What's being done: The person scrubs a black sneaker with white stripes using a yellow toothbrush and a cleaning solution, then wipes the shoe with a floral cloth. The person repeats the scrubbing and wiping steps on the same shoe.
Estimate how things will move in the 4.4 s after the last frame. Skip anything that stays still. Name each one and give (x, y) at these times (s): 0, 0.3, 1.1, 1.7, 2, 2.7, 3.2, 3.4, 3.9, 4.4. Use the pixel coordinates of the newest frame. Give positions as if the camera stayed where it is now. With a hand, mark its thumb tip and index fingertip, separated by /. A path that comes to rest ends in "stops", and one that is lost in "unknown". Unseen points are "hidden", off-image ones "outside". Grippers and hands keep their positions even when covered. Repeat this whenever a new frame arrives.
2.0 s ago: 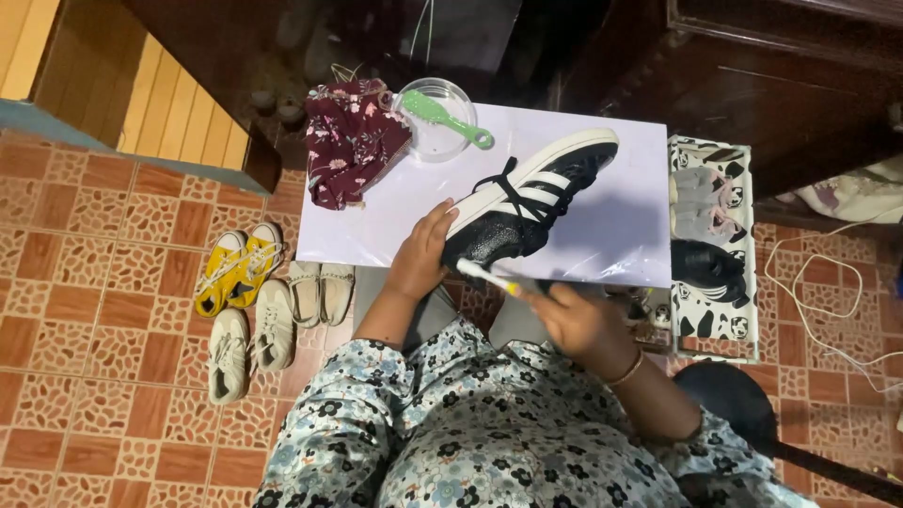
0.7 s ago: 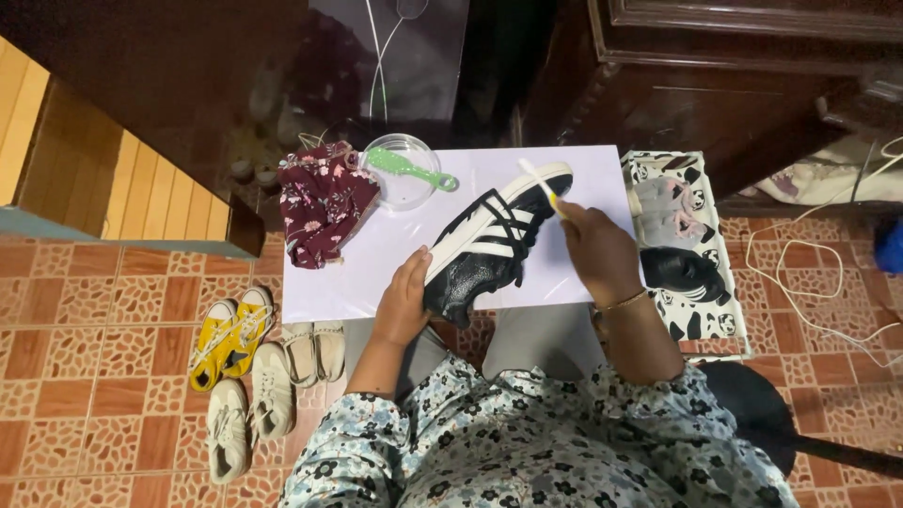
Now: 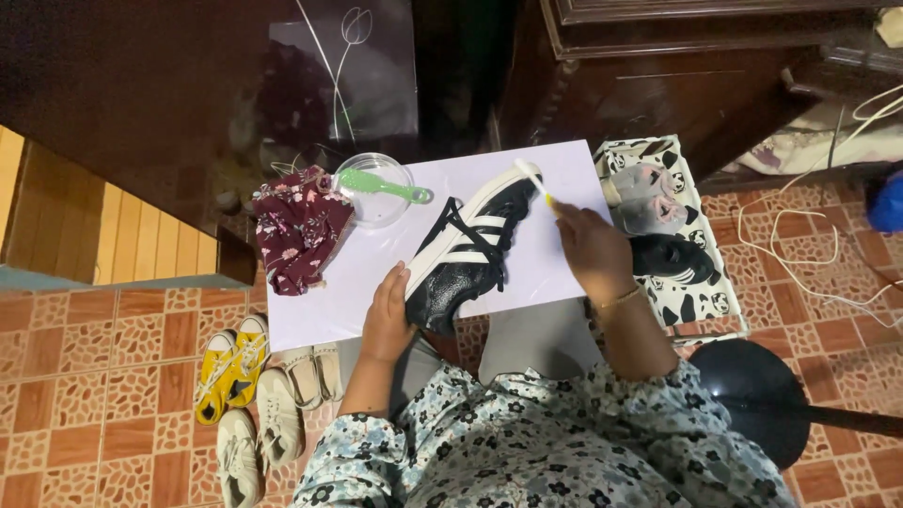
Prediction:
yellow and white toothbrush: (547, 199) (510, 226) (486, 249) (538, 205) (500, 246) (539, 219) (516, 235) (557, 206) (531, 230) (530, 212)
left hand: (407, 316)/(406, 271) (408, 318)/(407, 271) (407, 313)/(399, 270) (411, 314)/(424, 279) (411, 313)/(423, 279) (406, 309)/(420, 279) (406, 308)/(420, 279) (403, 311)/(418, 278) (417, 317)/(399, 280) (422, 318)/(392, 264)
right hand: (558, 225)/(555, 209) (526, 247)/(520, 229) (504, 273)/(496, 257) (552, 228)/(545, 211) (514, 261)/(507, 245) (554, 247)/(547, 223) (537, 265)/(528, 243) (566, 231)/(563, 207) (544, 260)/(534, 235) (543, 237)/(536, 215)

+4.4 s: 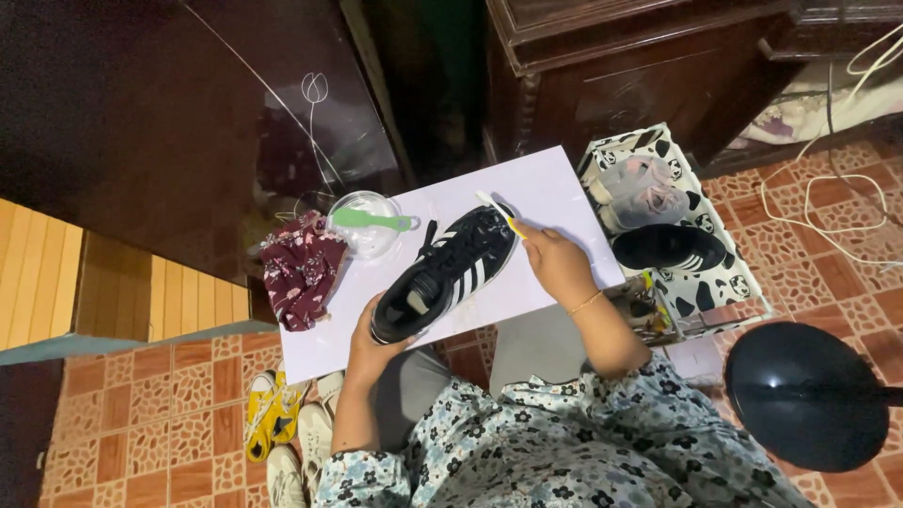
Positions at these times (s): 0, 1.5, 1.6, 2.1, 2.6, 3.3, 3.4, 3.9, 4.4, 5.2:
black sneaker with white stripes: (443, 272) (428, 282) (425, 280) (420, 274) (420, 269) (419, 267) (419, 269) (429, 266) (452, 253) (441, 255)
yellow and white toothbrush: (509, 223) (520, 287) (535, 264) (519, 252) (506, 280) (486, 293) (507, 266) (517, 271) (485, 316) (529, 247)
left hand: (420, 338)/(387, 290) (379, 317)/(360, 298) (373, 310)/(357, 302) (365, 295)/(352, 300) (363, 290)/(352, 298) (358, 300)/(367, 309) (359, 302)/(364, 308) (374, 287)/(362, 290) (412, 280)/(388, 284) (399, 283)/(386, 286)
right hand: (526, 246)/(516, 225) (544, 310)/(526, 291) (557, 287)/(541, 267) (537, 276)/(524, 255) (523, 305)/(510, 285) (509, 315)/(492, 296) (519, 284)/(510, 269) (530, 295)/(520, 273) (506, 339)/(492, 319) (544, 273)/(535, 248)

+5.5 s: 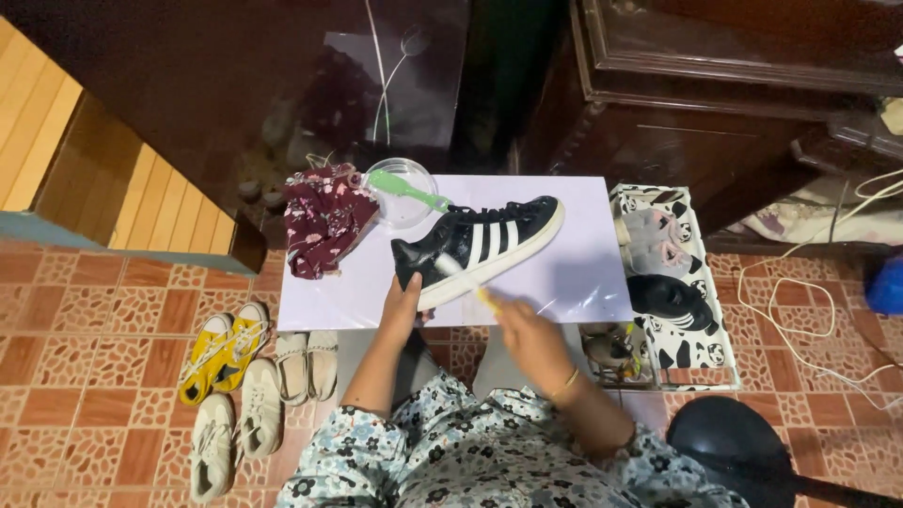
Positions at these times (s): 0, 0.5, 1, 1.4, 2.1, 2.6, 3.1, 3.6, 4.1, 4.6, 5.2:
black sneaker with white stripes: (476, 248) (473, 238) (484, 246) (498, 246) (508, 260) (508, 260) (504, 291) (496, 291) (492, 284) (474, 278) (469, 264)
yellow and white toothbrush: (481, 292) (457, 298) (482, 299) (508, 302) (518, 303) (515, 328) (548, 294) (573, 267) (541, 274) (431, 212) (482, 199)
left hand: (421, 270)/(415, 272) (434, 280)/(423, 276) (453, 291)/(421, 272) (488, 285)/(450, 235) (488, 310)/(455, 254) (459, 310)/(462, 257) (441, 303)/(452, 292) (431, 306)/(437, 295) (429, 311)/(433, 292) (423, 311)/(427, 286) (429, 307)/(415, 268)
right hand: (498, 318)/(487, 300) (477, 325)/(464, 303) (501, 320)/(484, 299) (535, 330)/(515, 308) (544, 329)/(525, 306) (536, 356)/(521, 333) (567, 324)/(555, 297) (586, 300)/(577, 269) (557, 303)/(548, 279) (447, 221)/(444, 215) (499, 213)/(489, 201)

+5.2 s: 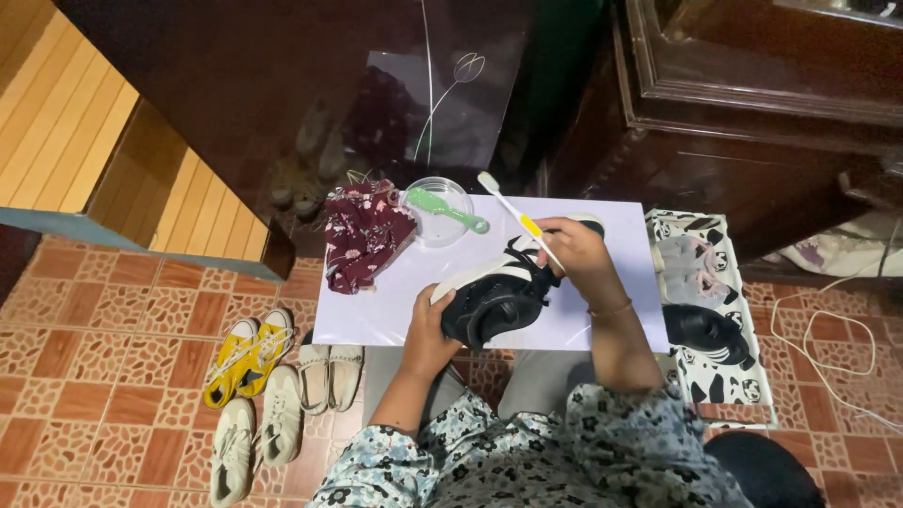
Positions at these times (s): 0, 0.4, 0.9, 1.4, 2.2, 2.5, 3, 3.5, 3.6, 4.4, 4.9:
black sneaker with white stripes: (508, 286) (515, 275) (517, 280) (527, 304) stops
yellow and white toothbrush: (526, 223) (619, 284) (611, 267) (591, 293) (598, 311) (634, 298) (628, 298) (633, 298) (610, 300) (621, 306) (634, 302)
left hand: (465, 328)/(453, 289) (470, 332)/(454, 288) (465, 328)/(461, 299) (453, 318)/(468, 310) (447, 319)/(470, 300) stops
right hand: (544, 237)/(533, 225) (627, 313)/(626, 286) (620, 299)/(615, 270) (606, 329)/(597, 307) (604, 343)/(599, 320) (632, 326)/(634, 301) (626, 327)/(628, 302) (633, 326)/(636, 302) (613, 330)/(616, 306) (621, 328)/(624, 309) (633, 326)/(635, 300)

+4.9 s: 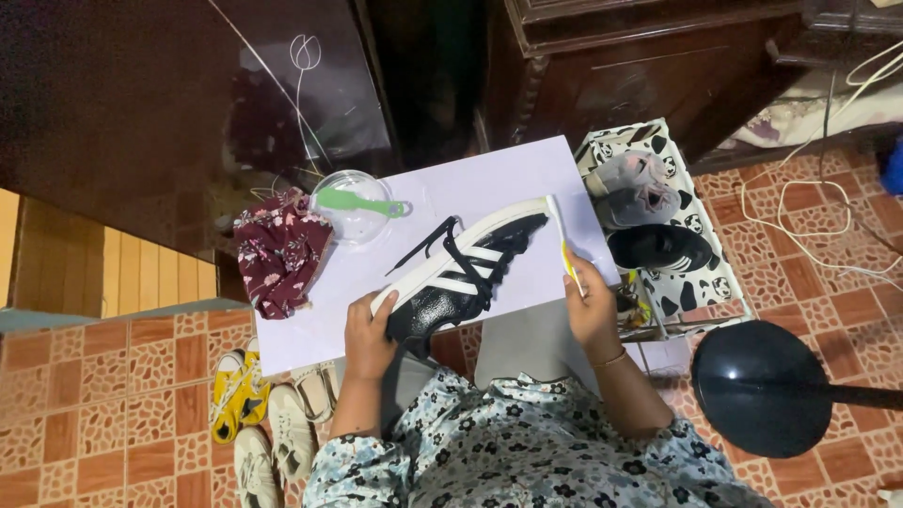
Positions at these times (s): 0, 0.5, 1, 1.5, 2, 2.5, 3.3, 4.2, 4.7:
black sneaker with white stripes: (461, 272) (462, 274) (461, 274) (463, 274) (466, 273) (462, 277) (466, 275) (432, 269) (432, 271)
yellow and white toothbrush: (566, 248) (544, 242) (501, 266) (484, 282) (429, 328) (547, 254) (564, 235) (515, 254) (526, 260)
left hand: (387, 315)/(395, 292) (387, 314)/(398, 294) (390, 316)/(397, 294) (386, 322)/(391, 292) (383, 324)/(374, 291) (383, 326)/(372, 290) (400, 328)/(421, 304) (395, 338)/(373, 279) (404, 338)/(374, 292)
right hand: (569, 273)/(566, 246) (561, 274)/(550, 252) (525, 294)/(512, 274) (510, 317)/(492, 293) (458, 350)/(437, 334) (559, 283)/(550, 257) (566, 261)/(566, 235) (529, 280)/(520, 258) (531, 285)/(526, 261)

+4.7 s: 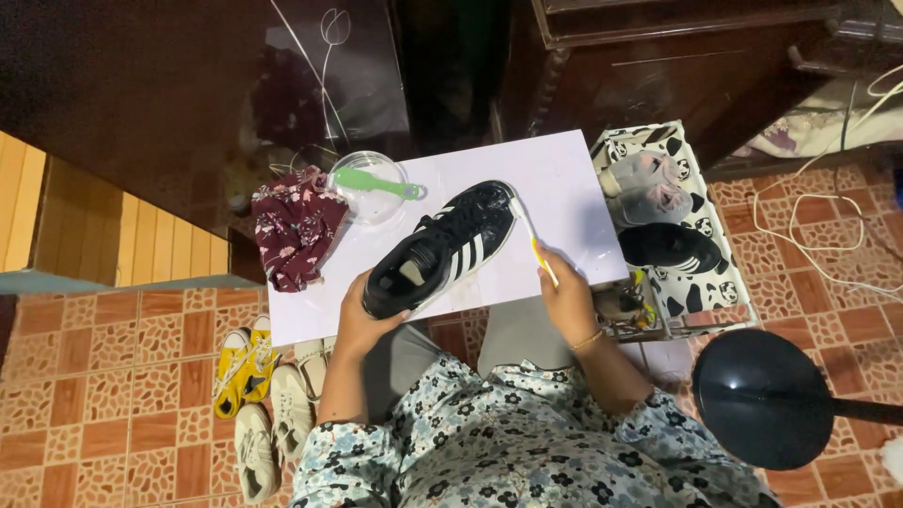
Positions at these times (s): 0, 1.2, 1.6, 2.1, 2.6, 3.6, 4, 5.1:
black sneaker with white stripes: (442, 250) (432, 243) (427, 255) (417, 252) (426, 237) (427, 233) (425, 236) (448, 235)
yellow and white toothbrush: (535, 243) (484, 198) (397, 198) (418, 181) (464, 284) (546, 211) (542, 208) (433, 312)
left hand: (410, 314)/(384, 267) (385, 276)/(370, 270) (388, 287)/(377, 278) (381, 280)/(372, 272) (368, 266)/(374, 270) (366, 266)/(372, 271) (364, 270)/(375, 276) (373, 267)/(397, 260)
right hand: (538, 268)/(535, 244) (501, 226)/(493, 200) (416, 200)/(405, 195) (440, 189)/(427, 177) (495, 312)/(479, 299) (555, 233)/(550, 208) (550, 234)/(542, 209) (467, 333)/(444, 320)

